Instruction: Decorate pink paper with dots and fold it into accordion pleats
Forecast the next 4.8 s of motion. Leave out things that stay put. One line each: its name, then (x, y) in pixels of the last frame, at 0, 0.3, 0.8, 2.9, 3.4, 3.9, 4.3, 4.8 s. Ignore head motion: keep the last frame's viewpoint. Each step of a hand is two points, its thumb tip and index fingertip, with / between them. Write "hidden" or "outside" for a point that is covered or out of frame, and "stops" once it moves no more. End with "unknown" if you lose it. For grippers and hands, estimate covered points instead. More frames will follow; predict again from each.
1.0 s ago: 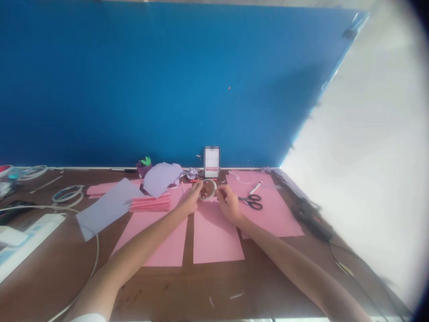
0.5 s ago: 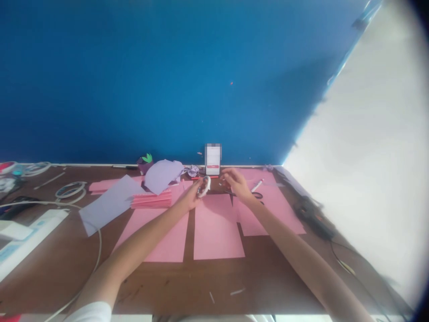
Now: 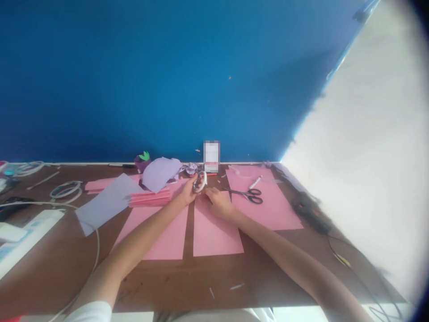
white tape roll: (202, 183) (200, 182) (199, 182) (212, 186) (238, 179) (235, 173) (226, 178) (222, 188)
right hand: (210, 200)/(203, 200) (211, 203)/(202, 199) (215, 203)/(202, 196) (218, 179)/(214, 180) (240, 167)/(241, 172) (229, 171)/(231, 175) (222, 183)/(221, 182) (219, 199)/(217, 192)

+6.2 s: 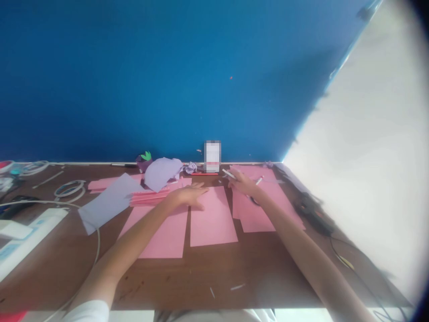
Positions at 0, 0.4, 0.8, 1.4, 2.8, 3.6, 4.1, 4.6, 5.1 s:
white tape roll: (231, 176) (226, 180) (229, 177) (232, 173) (220, 181) (221, 181) (221, 182) (222, 183) (232, 180)
left hand: (203, 210)/(209, 190) (203, 210)/(208, 189) (206, 208)/(210, 189) (200, 181)/(200, 178) (214, 181)/(214, 178) (210, 175)/(209, 178) (210, 179)/(209, 176) (209, 178)/(207, 175) (203, 179)/(203, 176)
right hand: (230, 178)/(226, 177) (227, 182)/(222, 178) (230, 179)/(226, 169) (234, 175)/(228, 166) (220, 175)/(215, 174) (221, 176)/(217, 176) (221, 177)/(217, 177) (221, 180)/(217, 178) (227, 176)/(225, 178)

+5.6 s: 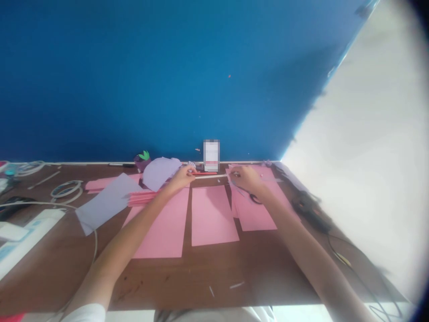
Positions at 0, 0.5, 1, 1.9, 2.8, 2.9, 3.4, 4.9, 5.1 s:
left hand: (193, 179)/(196, 175) (191, 176)/(193, 174) (194, 179)/(194, 181) (194, 186)/(193, 188) (192, 184)/(188, 185) stops

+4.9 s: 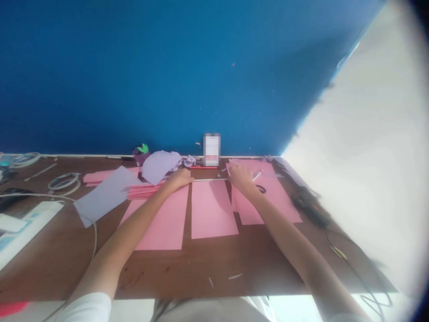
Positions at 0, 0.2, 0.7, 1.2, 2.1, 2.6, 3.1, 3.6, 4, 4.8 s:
left hand: (191, 180)/(187, 181) (191, 180)/(187, 181) (191, 181)/(186, 180) (191, 182)/(186, 181) (191, 182)/(189, 182) (190, 181)/(189, 183) (188, 179)/(187, 175) (195, 181)/(201, 183) (215, 192)/(219, 183) (212, 183)/(216, 177)

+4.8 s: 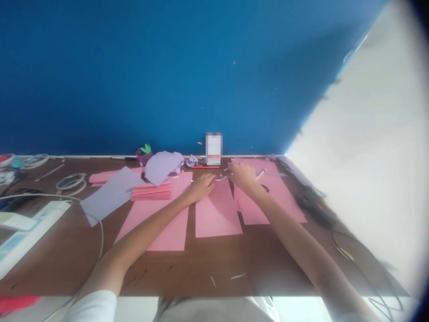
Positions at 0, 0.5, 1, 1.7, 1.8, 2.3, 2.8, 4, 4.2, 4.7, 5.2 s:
white tape roll: (235, 173) (234, 173) (236, 169) (235, 167) (235, 167) (229, 173) hidden (229, 178) (228, 179) (226, 178) (232, 171)
narrow pink paper sheet: (217, 207) (217, 206) (217, 204) (217, 204) (217, 204) (216, 206) (213, 208) (207, 217) (207, 217) (217, 214) (221, 220)
left hand: (215, 182)/(218, 177) (218, 181)/(219, 178) (214, 175)/(214, 180) (220, 172)/(221, 174) (219, 171)/(220, 174) (218, 173)/(219, 176) (217, 176)/(214, 181) (218, 181)/(219, 183) (216, 181)/(218, 183) (209, 176)/(209, 180) (215, 189)/(215, 181)

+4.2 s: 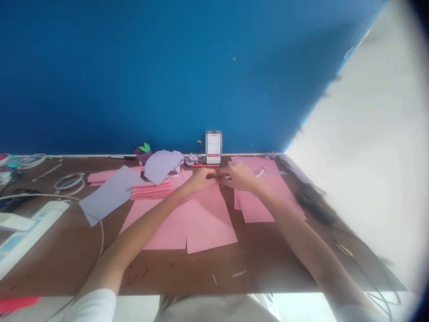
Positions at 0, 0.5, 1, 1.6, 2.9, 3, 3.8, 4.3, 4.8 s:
white tape roll: (229, 177) (227, 176) (232, 169) (228, 171) (229, 172) (230, 172) (219, 174) stops
narrow pink paper sheet: (208, 216) (217, 213) (222, 218) (219, 231) stops
left hand: (217, 179)/(218, 181) (209, 175)/(210, 178) (216, 187)/(215, 180) (214, 164)/(219, 168) (190, 159)/(189, 163) (188, 157)/(189, 162) (196, 156)/(195, 161) (211, 192)/(209, 193) (209, 194)/(207, 196)
right hand: (223, 178)/(223, 180) (223, 176)/(220, 178) (226, 168)/(219, 162) (224, 172)/(215, 161) (225, 173)/(225, 171) (225, 172)/(226, 171) (218, 179)/(213, 180) (221, 188)/(220, 191) (225, 173)/(224, 175)

